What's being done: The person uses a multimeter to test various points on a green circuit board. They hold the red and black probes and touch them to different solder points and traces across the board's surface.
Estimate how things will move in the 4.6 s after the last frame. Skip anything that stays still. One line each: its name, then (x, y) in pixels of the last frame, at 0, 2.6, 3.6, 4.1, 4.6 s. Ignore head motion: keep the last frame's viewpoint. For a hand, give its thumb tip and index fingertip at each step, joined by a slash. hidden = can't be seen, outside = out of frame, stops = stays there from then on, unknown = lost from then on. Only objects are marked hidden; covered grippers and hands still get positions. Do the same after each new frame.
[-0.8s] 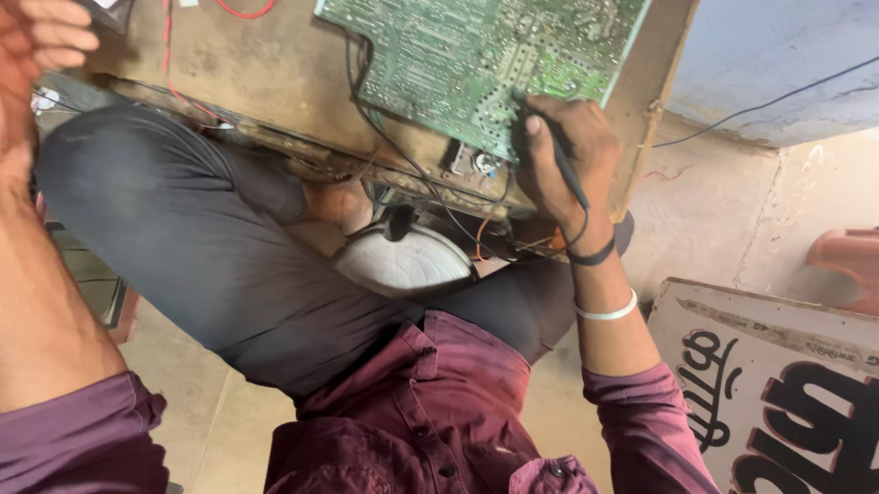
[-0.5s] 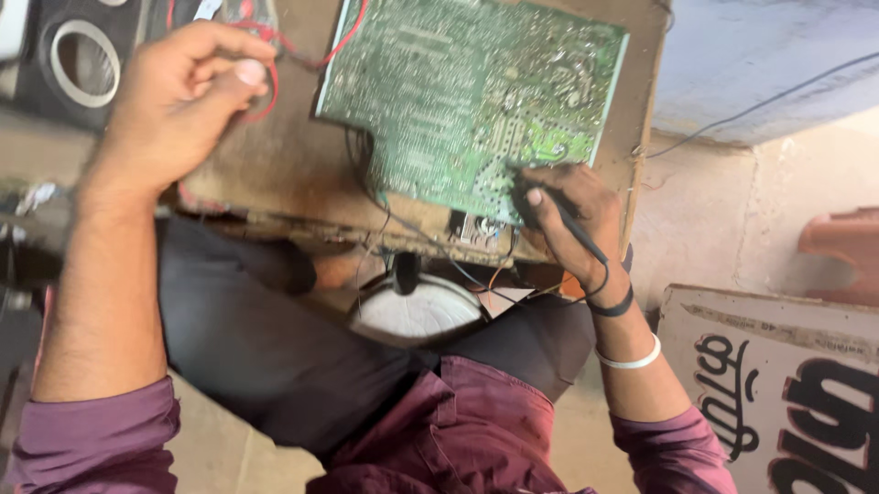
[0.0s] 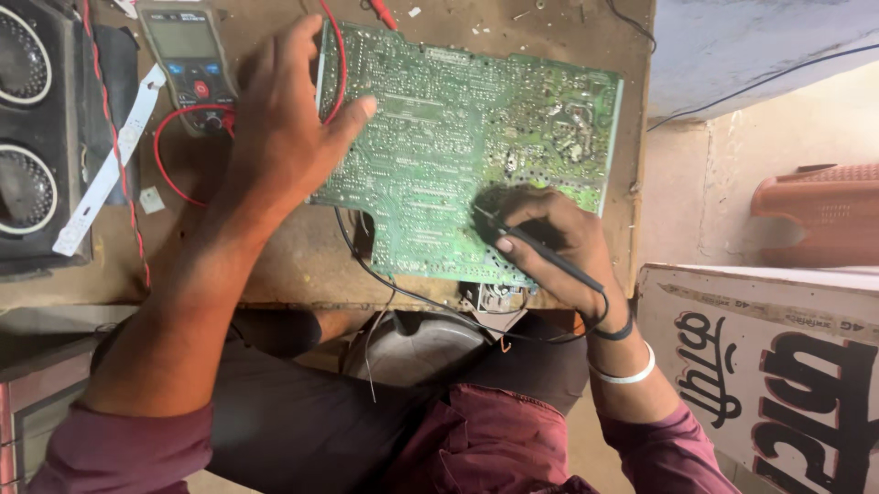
red multimeter probe: (383, 14) (299, 137) (272, 191) (234, 208) (212, 152)
black multimeter probe: (543, 251) (414, 151) (440, 140) (435, 144) (394, 178)
left hand: (365, 109)/(318, 19) (261, 156)/(217, 139) (297, 200)/(277, 189) (230, 196)/(271, 170) (246, 180)/(263, 171)
right hand: (504, 244)/(515, 227) (352, 157)/(346, 138) (392, 163)/(387, 153) (390, 164)/(383, 153) (357, 197)/(341, 182)

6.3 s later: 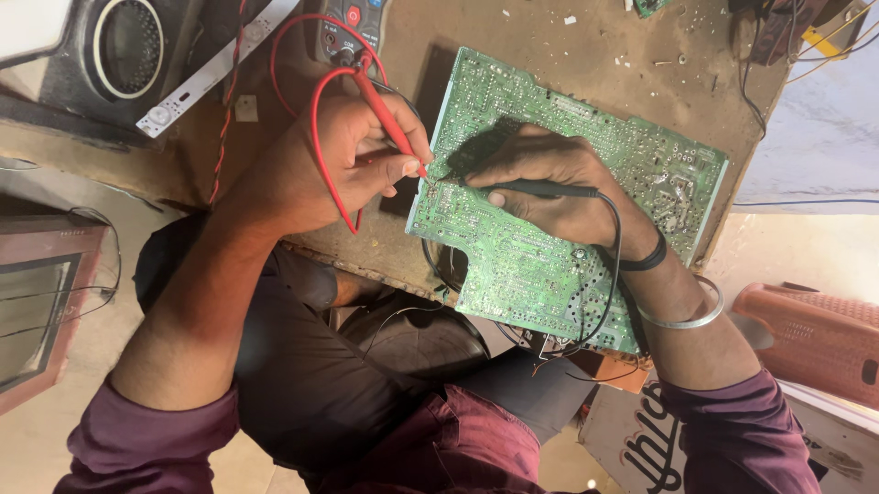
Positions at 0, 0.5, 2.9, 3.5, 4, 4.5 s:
red multimeter probe: (387, 121) (385, 125) hidden (464, 85) (467, 32) (449, 22)
black multimeter probe: (538, 188) (550, 179) (544, 162) (603, 143) (591, 136) (595, 114)
left hand: (415, 172)/(421, 156) (408, 173)/(421, 160) (521, 160)/(522, 147) (489, 132)/(492, 117) (489, 73)/(486, 55) (478, 69)/(478, 50)
right hand: (486, 203)/(473, 182) (503, 186)/(492, 171) (508, 181)/(511, 173) (573, 153)/(569, 125) (542, 125)/(529, 114) (547, 100)/(531, 92)

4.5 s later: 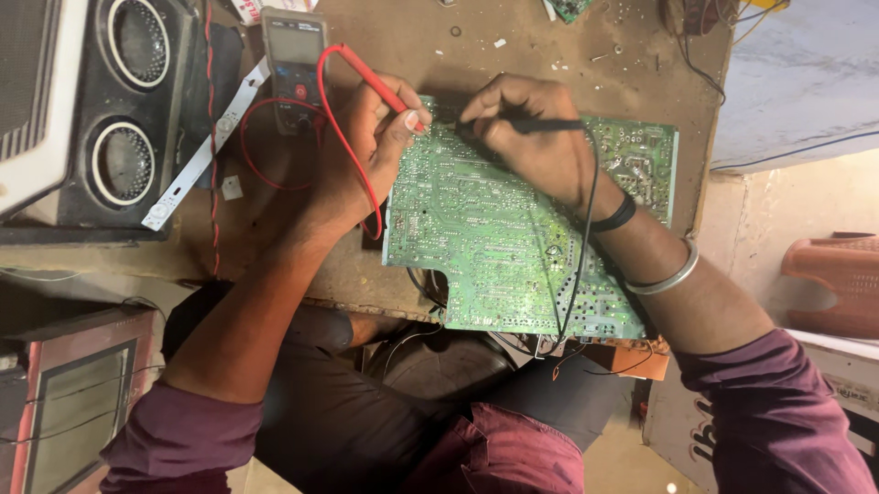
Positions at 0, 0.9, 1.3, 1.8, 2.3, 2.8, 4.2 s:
red multimeter probe: (379, 86) (364, 86) (371, 82) (372, 82) (374, 82) (363, 83) (373, 110)
black multimeter probe: (530, 126) (516, 128) (516, 124) (516, 122) (516, 125) (516, 126) (505, 119)
left hand: (415, 116)/(411, 101) (401, 107)/(396, 95) (405, 107)/(404, 95) (408, 107)/(407, 96) (409, 108)/(407, 96) (404, 102)/(398, 91) (382, 130)/(383, 128)

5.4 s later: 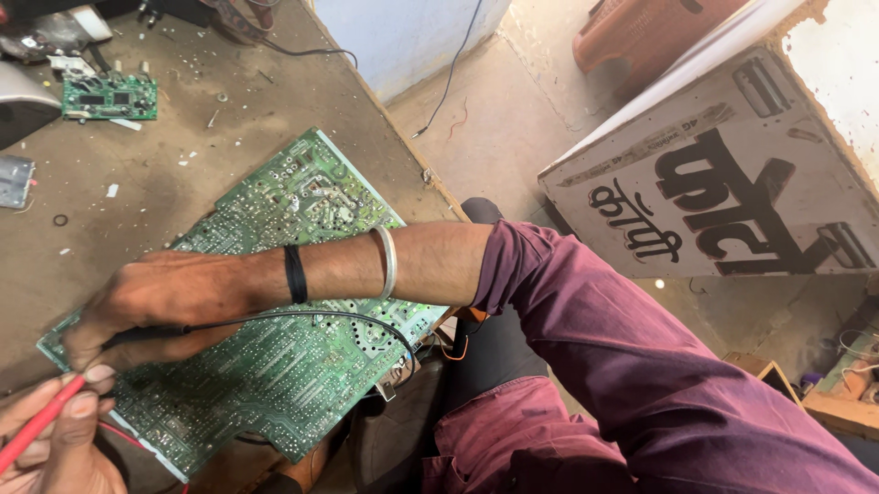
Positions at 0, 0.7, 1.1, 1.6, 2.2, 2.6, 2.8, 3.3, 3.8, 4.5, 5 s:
red multimeter probe: (41, 420) (17, 451) outside (1, 472) stops
black multimeter probe: (137, 335) (110, 335) (93, 309) (111, 291) (115, 305) (111, 305) (112, 304) (111, 306) stops
left hand: (78, 412)/(60, 405) (71, 407)/(52, 398) (29, 415)/(14, 418) (50, 417)/(31, 419) (51, 415)/(31, 420) (53, 410)/(36, 417) stops
right hand: (101, 383)/(97, 377) (71, 377)/(55, 379) (19, 343)/(30, 345) (74, 323)/(72, 328) (80, 330)/(73, 338) (80, 331)/(72, 340) (80, 330)/(74, 338) (87, 323)/(86, 345) (78, 338)/(81, 352) (83, 333)/(89, 350) (76, 330)/(84, 345)

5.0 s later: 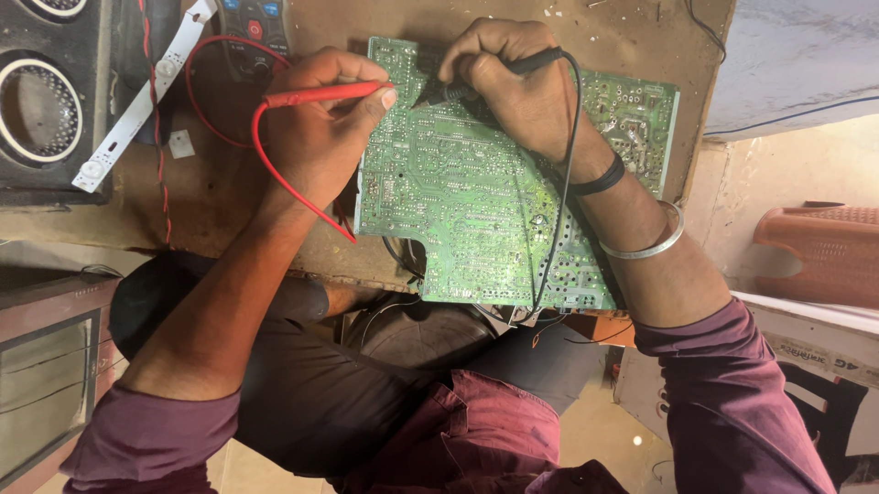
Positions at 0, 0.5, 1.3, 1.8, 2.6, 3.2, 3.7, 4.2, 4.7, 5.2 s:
red multimeter probe: (327, 93) (328, 94) (316, 98) (312, 101) (309, 99) (309, 98) (306, 98) stops
left hand: (390, 92)/(380, 83) (391, 93)/(381, 84) (384, 123)/(379, 111) (382, 124)/(377, 117) (380, 123)/(374, 117) (379, 122)/(372, 119) (374, 121)/(368, 116) (366, 121)/(362, 117) (366, 115)/(361, 110) (371, 115)/(365, 111)
right hand: (472, 64)/(452, 77) (473, 61)/(447, 71) (473, 60)/(446, 70) (471, 60)/(445, 69) (473, 62)/(449, 73) (474, 77)/(451, 92) stops

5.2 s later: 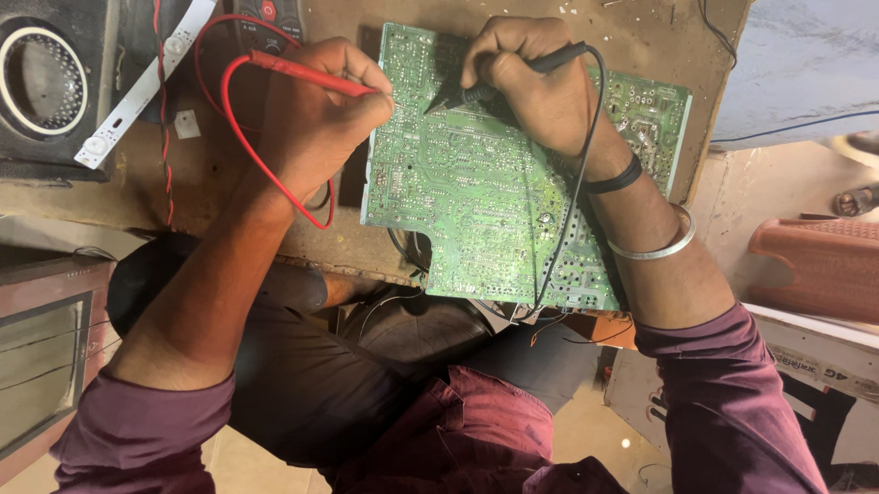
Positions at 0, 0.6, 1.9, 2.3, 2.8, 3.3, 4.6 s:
black multimeter probe: (516, 74) (515, 73) (519, 78) (513, 82) (501, 98) (504, 100) (530, 107)
right hand: (493, 64)/(470, 80) (493, 65)/(473, 82) (491, 71)/(472, 88) (485, 79)/(465, 92) (479, 96)/(453, 105) (481, 97)/(458, 110) (488, 116)/(488, 128)

